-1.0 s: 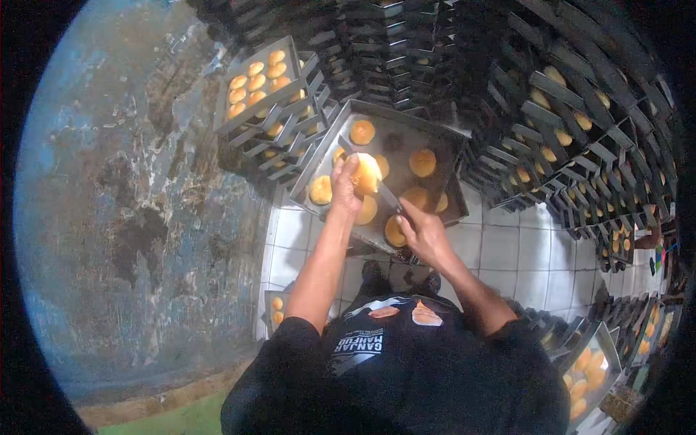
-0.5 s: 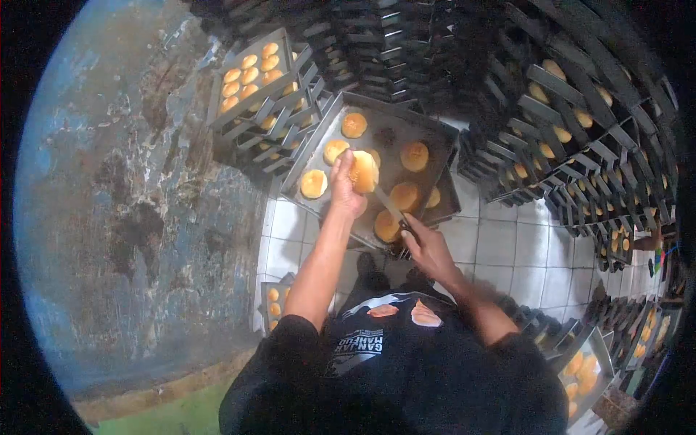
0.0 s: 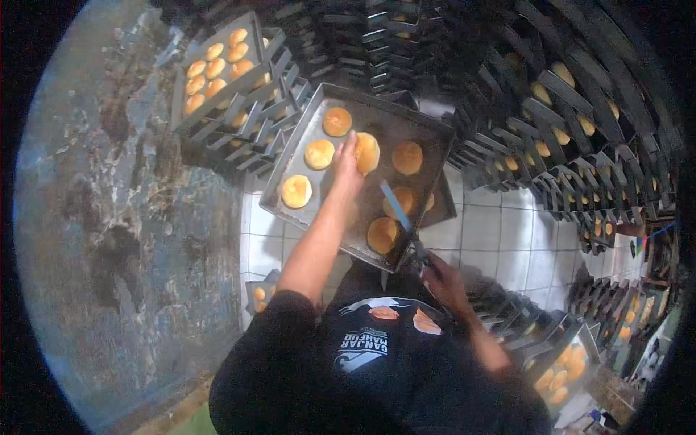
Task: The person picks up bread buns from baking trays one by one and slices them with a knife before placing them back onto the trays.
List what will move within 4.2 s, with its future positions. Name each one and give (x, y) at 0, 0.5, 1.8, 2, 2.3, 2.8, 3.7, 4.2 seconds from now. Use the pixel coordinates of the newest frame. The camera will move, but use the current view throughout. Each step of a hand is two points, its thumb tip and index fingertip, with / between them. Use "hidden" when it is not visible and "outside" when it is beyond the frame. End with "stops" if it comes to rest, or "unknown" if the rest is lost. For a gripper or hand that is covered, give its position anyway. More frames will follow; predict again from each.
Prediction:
long-bladed knife: (400, 215) (405, 202) (382, 199) (377, 191) (376, 193) (382, 191) (389, 212) (382, 219)
round golden bun: (365, 152) (375, 137) stops
round golden bun: (360, 170) (355, 168) (345, 172) (350, 177) (342, 172) (364, 186) (368, 188) (363, 176)
left hand: (352, 133)/(357, 135) (360, 163)/(345, 152) (324, 161)/(334, 154) (331, 165)/(337, 156) (321, 160)/(328, 149) (357, 174)/(356, 163) (363, 172)/(361, 164) (347, 157)/(353, 157)
right hand: (426, 270)/(426, 256) (424, 256)/(424, 244) (409, 251)/(412, 229) (403, 241)/(405, 219) (405, 243)/(407, 220) (407, 235)/(407, 213) (400, 230)/(398, 208) (397, 247)/(398, 230)

